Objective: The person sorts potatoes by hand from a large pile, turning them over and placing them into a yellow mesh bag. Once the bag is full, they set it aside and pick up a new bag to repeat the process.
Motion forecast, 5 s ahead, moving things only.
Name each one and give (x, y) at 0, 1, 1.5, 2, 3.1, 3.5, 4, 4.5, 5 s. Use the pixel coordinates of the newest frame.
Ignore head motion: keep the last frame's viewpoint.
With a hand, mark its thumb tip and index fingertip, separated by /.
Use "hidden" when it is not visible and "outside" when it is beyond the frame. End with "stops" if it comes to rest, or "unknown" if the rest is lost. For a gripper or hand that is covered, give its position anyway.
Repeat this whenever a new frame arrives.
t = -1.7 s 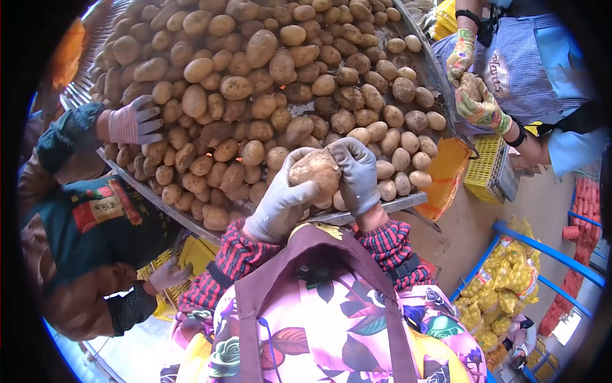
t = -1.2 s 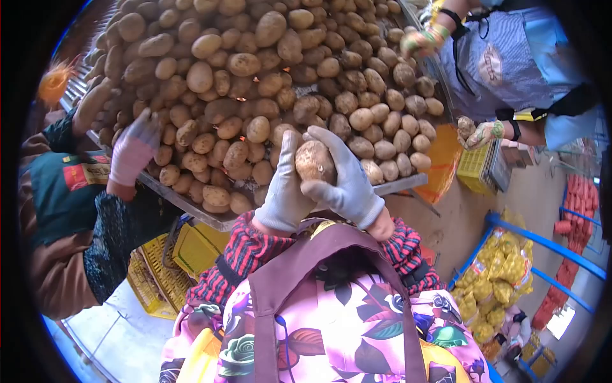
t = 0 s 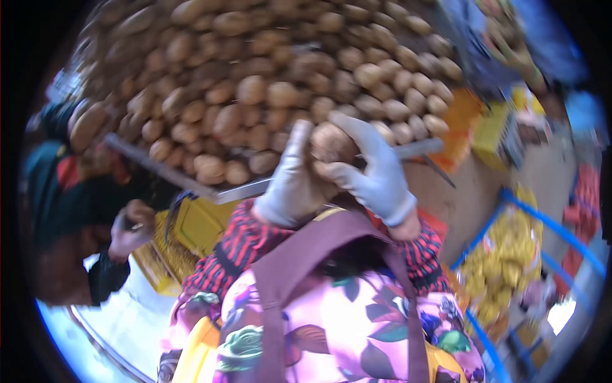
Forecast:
small oval brown potato: hidden hidden hidden hidden (241, 112) (267, 87) (258, 170) (239, 184) (237, 121)
left hand: (303, 125)/(345, 133) (185, 267)/(194, 263) (276, 83)/(276, 55) (294, 66)/(297, 54) (248, 93)/(249, 75) (238, 77)/(268, 63) (252, 134)/(265, 126) (238, 148)/(257, 136) (207, 107)/(252, 92)
right hand: (336, 165)/(342, 125) (281, 158)/(270, 133) (292, 77)/(296, 52) (339, 58)/(347, 49) (321, 58)/(319, 45) (272, 59)/(265, 53) (363, 127)/(364, 96) (305, 93)/(291, 76) (282, 69)/(281, 33)

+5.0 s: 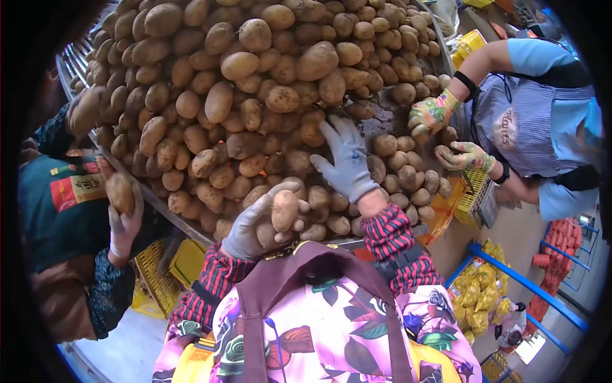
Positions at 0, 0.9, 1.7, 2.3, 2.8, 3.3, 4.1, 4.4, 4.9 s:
small oval brown potato: (284, 211) (236, 200) (224, 234) (215, 251) (190, 270) (181, 249) (344, 348) hidden hidden
elongated pale potato: hidden (298, 193) (250, 237) (235, 253) (210, 273) (201, 255) (362, 340) (373, 330) (391, 333)
small round golden potato: hidden hidden hidden (241, 208) (203, 246) (195, 227) (377, 333) hidden hidden
small tan potato: hidden hidden hidden hidden (244, 169) (192, 270) (351, 352) hidden hidden
small pale potato: hidden hidden hidden hidden hidden (223, 187) (386, 339) hidden hidden
left hand: (261, 195)/(295, 184) (212, 190)/(241, 178) (203, 228)/(230, 217) (191, 247)/(218, 219) (173, 264)/(188, 238) (193, 252)/(192, 225) (363, 330)/(367, 340) (377, 323)/(374, 328) (392, 330)/(393, 332)
right hand: (316, 158)/(324, 125) (291, 189)/(289, 166) (306, 216)/(299, 198) (239, 218)/(241, 194) (236, 167)/(235, 158) (241, 196)/(233, 175) (391, 340)/(384, 331) (392, 335)/(386, 322) (382, 338)/(397, 328)

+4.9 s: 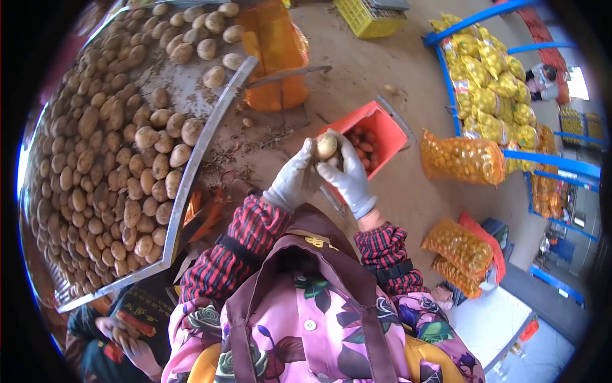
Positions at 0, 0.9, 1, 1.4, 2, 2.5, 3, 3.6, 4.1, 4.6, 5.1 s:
elongated pale potato: (326, 146) (132, 133) hidden hidden hidden hidden hidden hidden hidden hidden hidden
large round brown potato: hidden hidden hidden hidden hidden hidden (95, 156) (105, 185) (103, 182) (101, 196) (111, 246)
oval golden potato: hidden hidden hidden hidden hidden hidden (102, 114) (102, 114) (107, 153) (99, 170) (105, 225)
round golden potato: hidden hidden hidden hidden (105, 102) (105, 102) (105, 102) (105, 102) (104, 108) (130, 103) (122, 208)
left hand: (308, 140)/(333, 142) (150, 217)/(125, 200) (137, 199)/(116, 181) (115, 153)/(102, 144) (138, 133)/(126, 119) (107, 116)/(93, 110) (85, 165)/(100, 140) (96, 182)/(105, 165) (91, 172)/(101, 147) (89, 188)/(94, 156) (97, 242)/(95, 219)
right hand: (321, 161)/(330, 135) (148, 177)/(132, 155) (129, 154)/(119, 132) (123, 119)/(121, 107) (129, 109)/(127, 98) (118, 106)/(112, 94) (92, 170)/(88, 147) (112, 113)/(106, 105) (96, 117)/(87, 110) (105, 93)/(113, 109) (94, 172)/(95, 166)

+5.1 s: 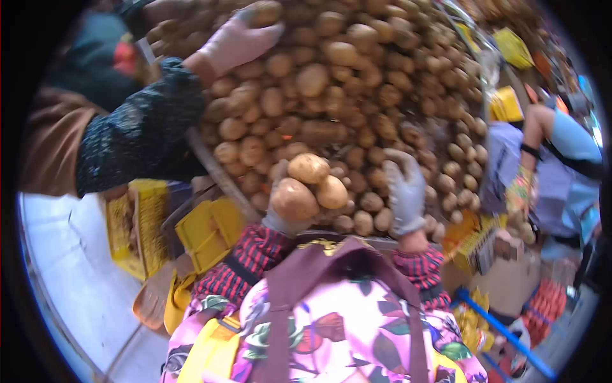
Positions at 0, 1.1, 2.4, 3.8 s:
yellow mesh bag: (210, 233) (210, 233) (188, 224) (202, 243)
left hand: (282, 158)/(321, 161) (191, 241)/(192, 240) (200, 226)/(202, 222) (200, 264)/(200, 257)
right hand: (383, 166)/(384, 157) (250, 257)/(247, 250) (175, 214)/(176, 207) (196, 219)/(201, 220)

